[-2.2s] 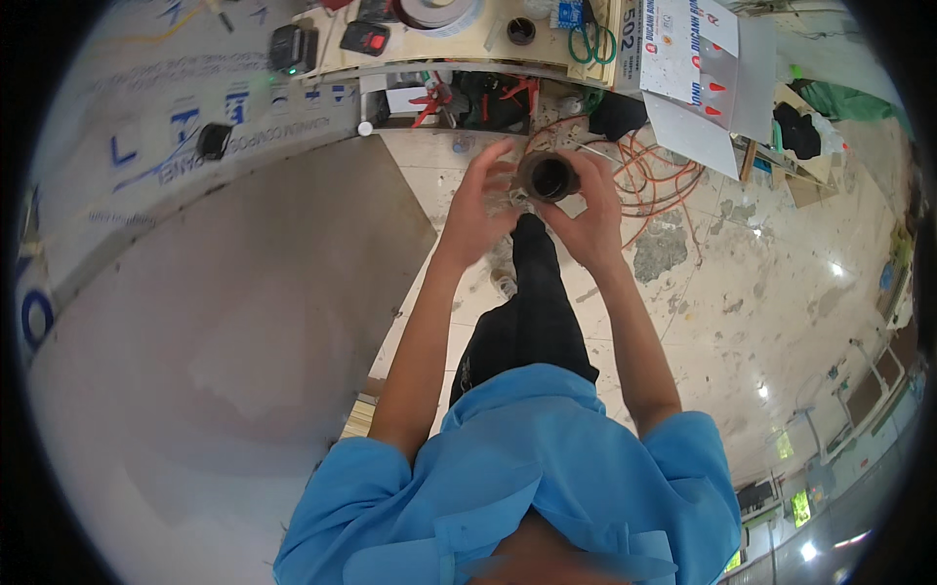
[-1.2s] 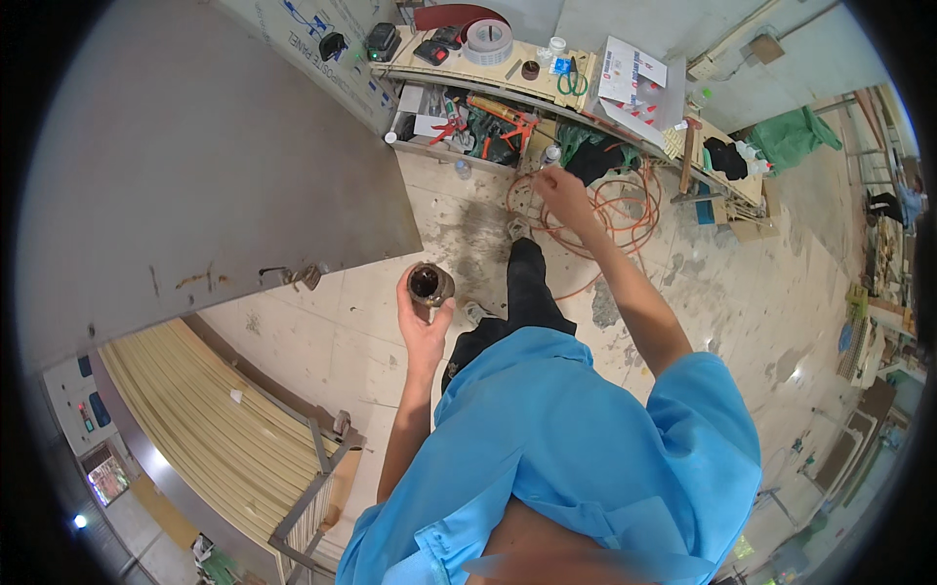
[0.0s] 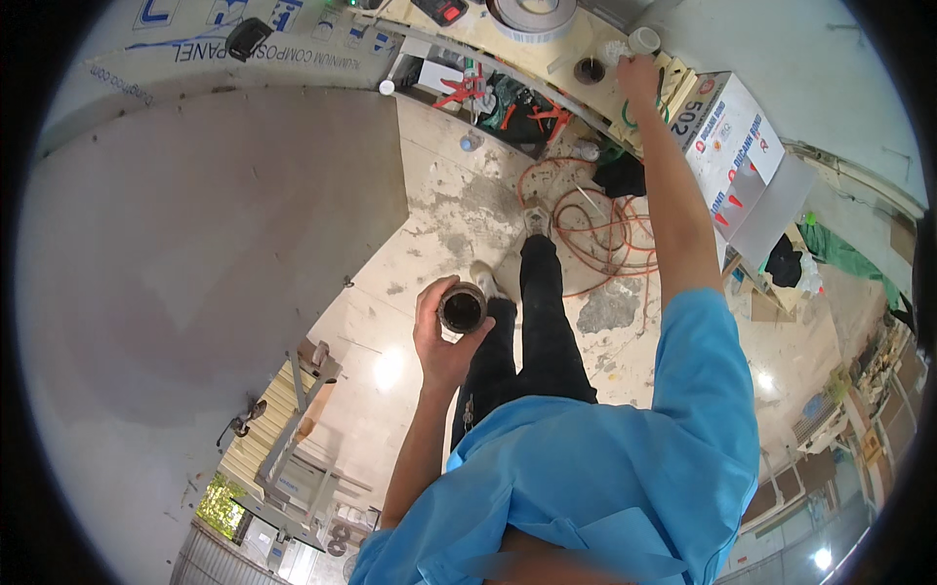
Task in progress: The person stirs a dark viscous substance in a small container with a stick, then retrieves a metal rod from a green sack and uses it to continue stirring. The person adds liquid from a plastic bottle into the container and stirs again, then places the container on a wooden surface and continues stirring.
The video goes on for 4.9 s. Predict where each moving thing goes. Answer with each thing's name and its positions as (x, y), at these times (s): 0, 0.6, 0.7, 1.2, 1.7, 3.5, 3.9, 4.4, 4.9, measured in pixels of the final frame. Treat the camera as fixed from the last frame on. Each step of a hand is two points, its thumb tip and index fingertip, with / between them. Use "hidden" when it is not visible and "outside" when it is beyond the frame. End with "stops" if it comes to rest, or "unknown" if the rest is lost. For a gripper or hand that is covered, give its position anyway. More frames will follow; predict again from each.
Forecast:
small jar of dark paste: (461, 309) (416, 298) (378, 312) (337, 399) (343, 409) (278, 413) (141, 356) (43, 287) hidden
thin flat metal stirring stick: hidden hidden (439, 256) (329, 447) (338, 457) (284, 415) (145, 356) (45, 288) hidden
grey metal cabinet door with latch: (198, 271) (198, 271) (198, 271) (198, 271) (198, 271) (104, 246) (64, 181) (72, 126) (94, 147)
left hand: (486, 322)/(453, 279) (439, 310)/(388, 279) (409, 320)/(347, 295) (367, 404)/(310, 393) (373, 413)/(317, 403) (292, 413)/(262, 407) (149, 351)/(131, 354) (51, 283)/(35, 290) unknown
right hand: (618, 57)/(625, 61) (613, 95)/(612, 84) (523, 261)/(506, 251) (361, 454)/(360, 461) (365, 465)/(356, 463) (226, 347)/(235, 339) (145, 261)/(151, 261) (116, 167)/(118, 170) (113, 129)/(114, 128)

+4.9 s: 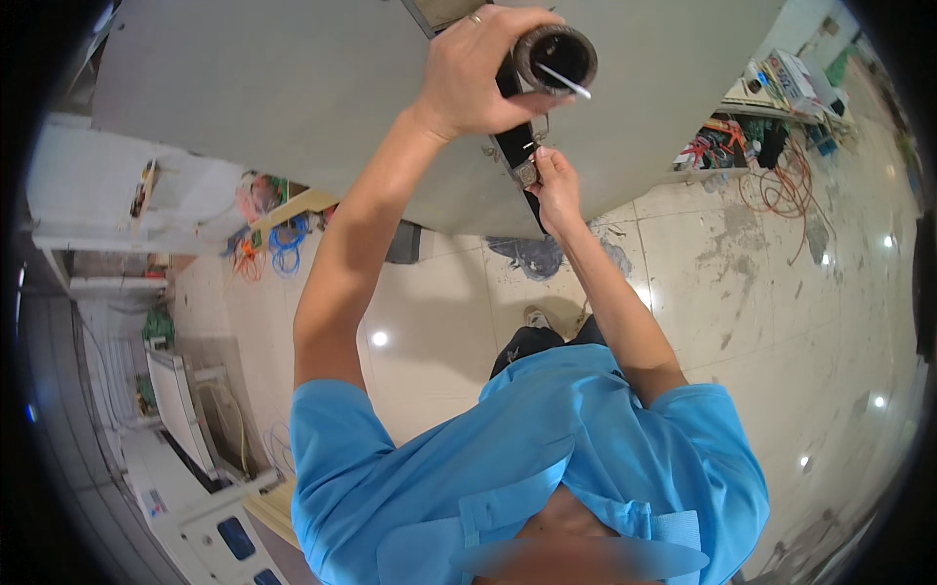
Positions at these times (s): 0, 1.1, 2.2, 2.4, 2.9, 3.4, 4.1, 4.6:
small jar of dark paste: (555, 61) (537, 14) (650, 200) (710, 209) (719, 190) (701, 197) (753, 153) (755, 171)
thin flat metal stirring stick: (564, 80) (546, 29) (653, 210) (711, 215) (723, 195) (704, 200) (756, 156) (757, 174)
clear plastic bottle with blue cap: hidden hidden (717, 181) (717, 181) (717, 181) (716, 185) (779, 166) (774, 184)
grey metal cabinet door with latch: (644, 95) (613, 89) (656, 36) (656, 36) hidden hidden hidden hidden
left hand: (564, 93)/(558, 22) (543, 40)/outside (662, 219)/(653, 179) (720, 230)/(707, 196) (726, 203)/(717, 180) (709, 207)/(696, 189) (750, 161)/(751, 143) (751, 177)/(757, 161)
right hand: (541, 148)/(528, 156) (518, 109)/(508, 124) (669, 264)/(672, 267) (717, 260)/(720, 262) (718, 214)/(728, 211) (720, 187)/(721, 188) (775, 182)/(767, 179) (770, 186)/(760, 195)

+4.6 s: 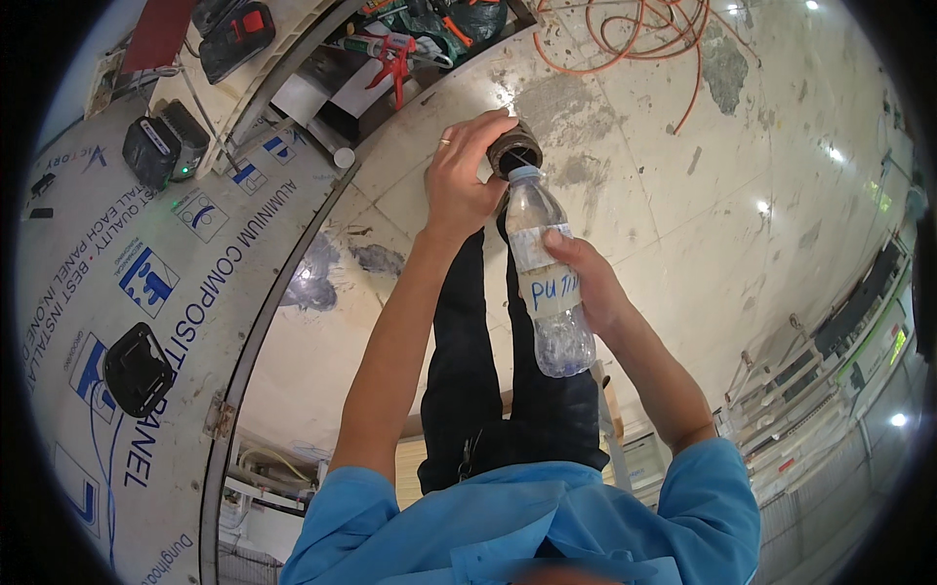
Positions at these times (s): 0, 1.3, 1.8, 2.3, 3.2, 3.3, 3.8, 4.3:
small jar of dark paste: (514, 149) (525, 178) (527, 184) (524, 187) (531, 196) (528, 193) (524, 197) (526, 202)
thin flat metal stirring stick: (520, 159) hidden hidden hidden hidden hidden hidden (534, 213)
clear plastic bottle with blue cap: (546, 271) (559, 289) (556, 295) (554, 295) (549, 294) (547, 295) (543, 299) (540, 303)
left hand: (505, 166)/(514, 122) (518, 190)/(530, 151) (513, 197)/(533, 158) (518, 201)/(529, 164) (512, 211)/(537, 175) stops
right hand: (547, 233)/(521, 252) (564, 242)/(528, 269) (564, 249)/(527, 277) (561, 246)/(524, 276) (547, 252)/(528, 270) (546, 253)/(526, 271) (541, 264)/(525, 278) (530, 280)/(524, 283)

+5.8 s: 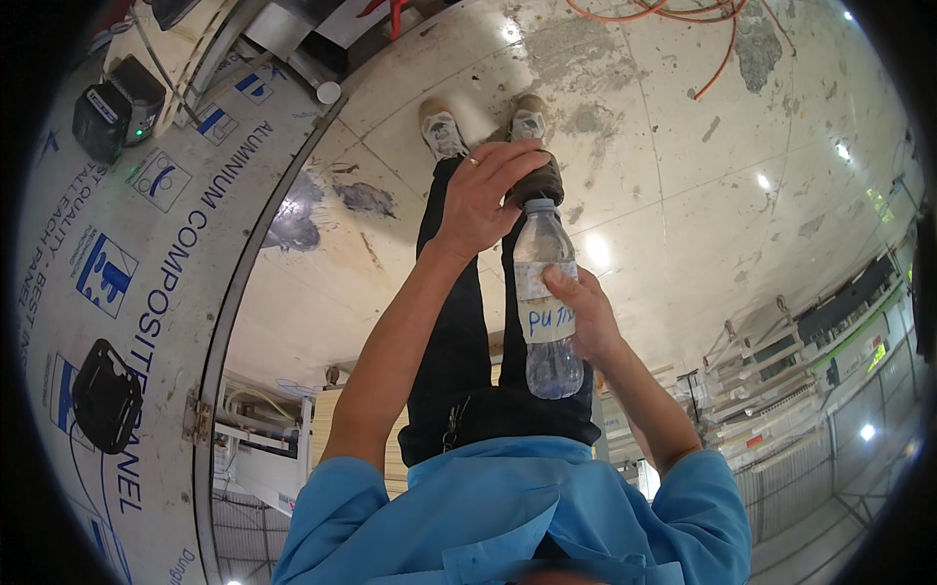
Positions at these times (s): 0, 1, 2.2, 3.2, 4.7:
small jar of dark paste: (534, 180) (542, 187) (530, 201) (500, 173) (463, 109)
thin flat metal stirring stick: hidden hidden (545, 220) (516, 188) (489, 110)
clear plastic bottle with blue cap: (546, 300) (570, 309) (546, 321) (529, 310) outside
left hand: (519, 190)/(546, 157) (528, 199)/(553, 165) (519, 204)/(540, 172) (497, 188)/(493, 140) (488, 131)/(440, 67)
right hand: (550, 267)/(531, 269) (595, 266)/(536, 296) (558, 302)/(522, 301) (519, 307)/(510, 279) outside

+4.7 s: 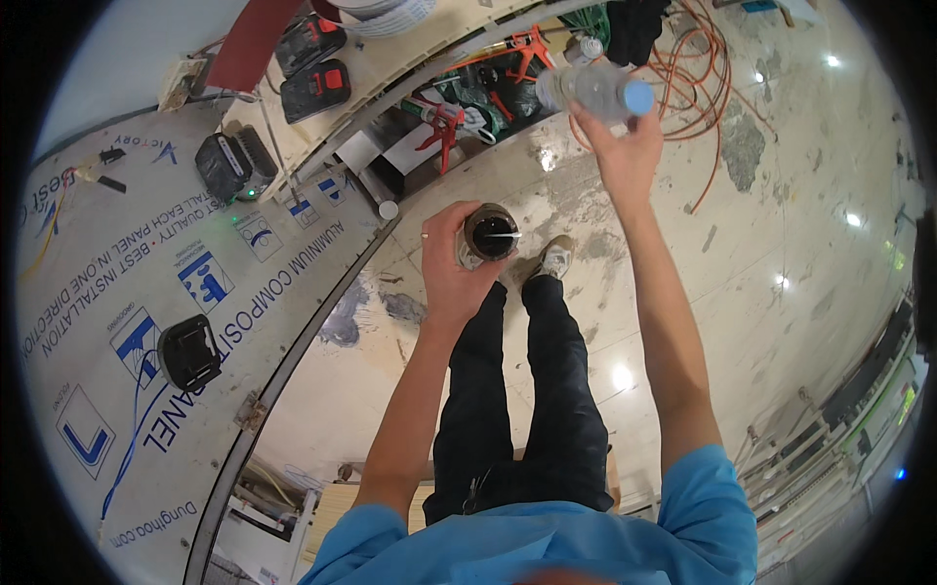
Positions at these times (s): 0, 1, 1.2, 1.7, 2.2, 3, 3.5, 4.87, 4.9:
small jar of dark paste: (489, 234) (459, 195) (509, 240) (600, 424) (571, 478) (561, 489) (561, 501) (541, 497) (541, 497)
thin flat metal stirring stick: (505, 235) (479, 217) (535, 310) (639, 533) (606, 542) (572, 549) hidden hidden hidden
clear plastic bottle with blue cap: (593, 91) outside stops
left hand: (505, 250)/(476, 205) (489, 231)/(430, 153) (524, 276)/(483, 185) (585, 432)/(618, 412) (560, 474)/(594, 491) (543, 482)/(593, 499) (543, 491)/(591, 515) (527, 494)/(565, 500) (527, 494)/(565, 501)
right hand: (571, 109)/(607, 78) (510, 216)/(546, 200) (576, 332)/(617, 315) (642, 528)/(668, 541) (596, 564)/(618, 570) (581, 548)/(601, 548) (584, 534)/(603, 537) (559, 540)/(573, 543) (556, 539)/(570, 541)

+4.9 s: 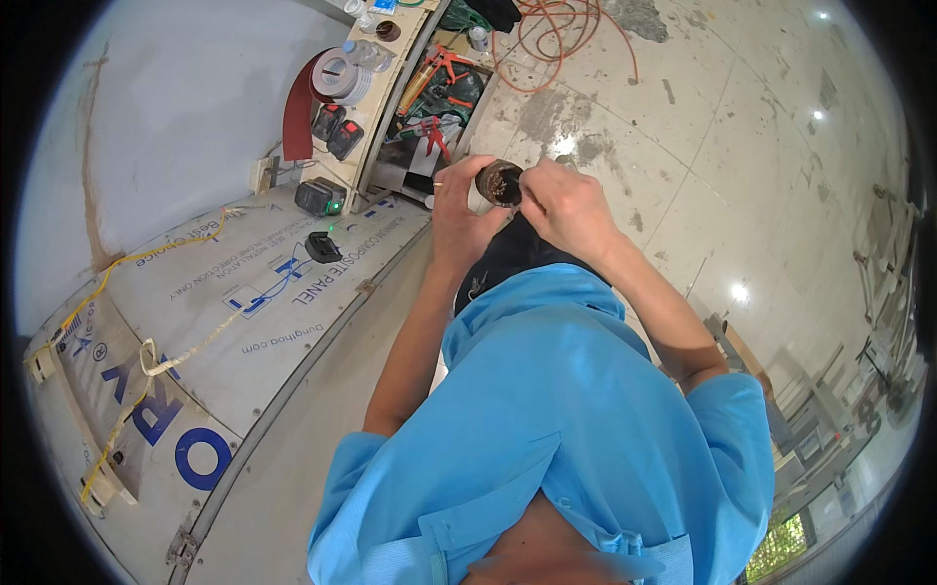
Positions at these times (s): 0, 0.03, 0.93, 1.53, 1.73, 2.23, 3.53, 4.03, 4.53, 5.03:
small jar of dark paste: (498, 184) (498, 184) (504, 180) (507, 180) (504, 181) (507, 181) (512, 177) (512, 179) (507, 180) (520, 170)
thin flat metal stirring stick: hidden hidden (516, 196) (524, 180) (522, 168) (516, 185) (523, 181) (527, 176) stops
left hand: (507, 204)/(491, 162) (507, 204)/(491, 163) (513, 199)/(501, 158) (515, 199)/(502, 158) (516, 200)/(501, 159) (519, 206)/(507, 163) (521, 198)/(511, 156) (516, 204)/(509, 161) (514, 203)/(505, 162) (527, 190)/(514, 152)
right hand: (524, 202)/(528, 194) (523, 203)/(528, 196) (533, 196)/(535, 193) (535, 195)/(538, 190) (533, 190)/(539, 185) (531, 196)/(536, 190) (539, 191)/(542, 186) (539, 192)/(545, 190) (533, 193)/(538, 190) (543, 189)/(549, 183)

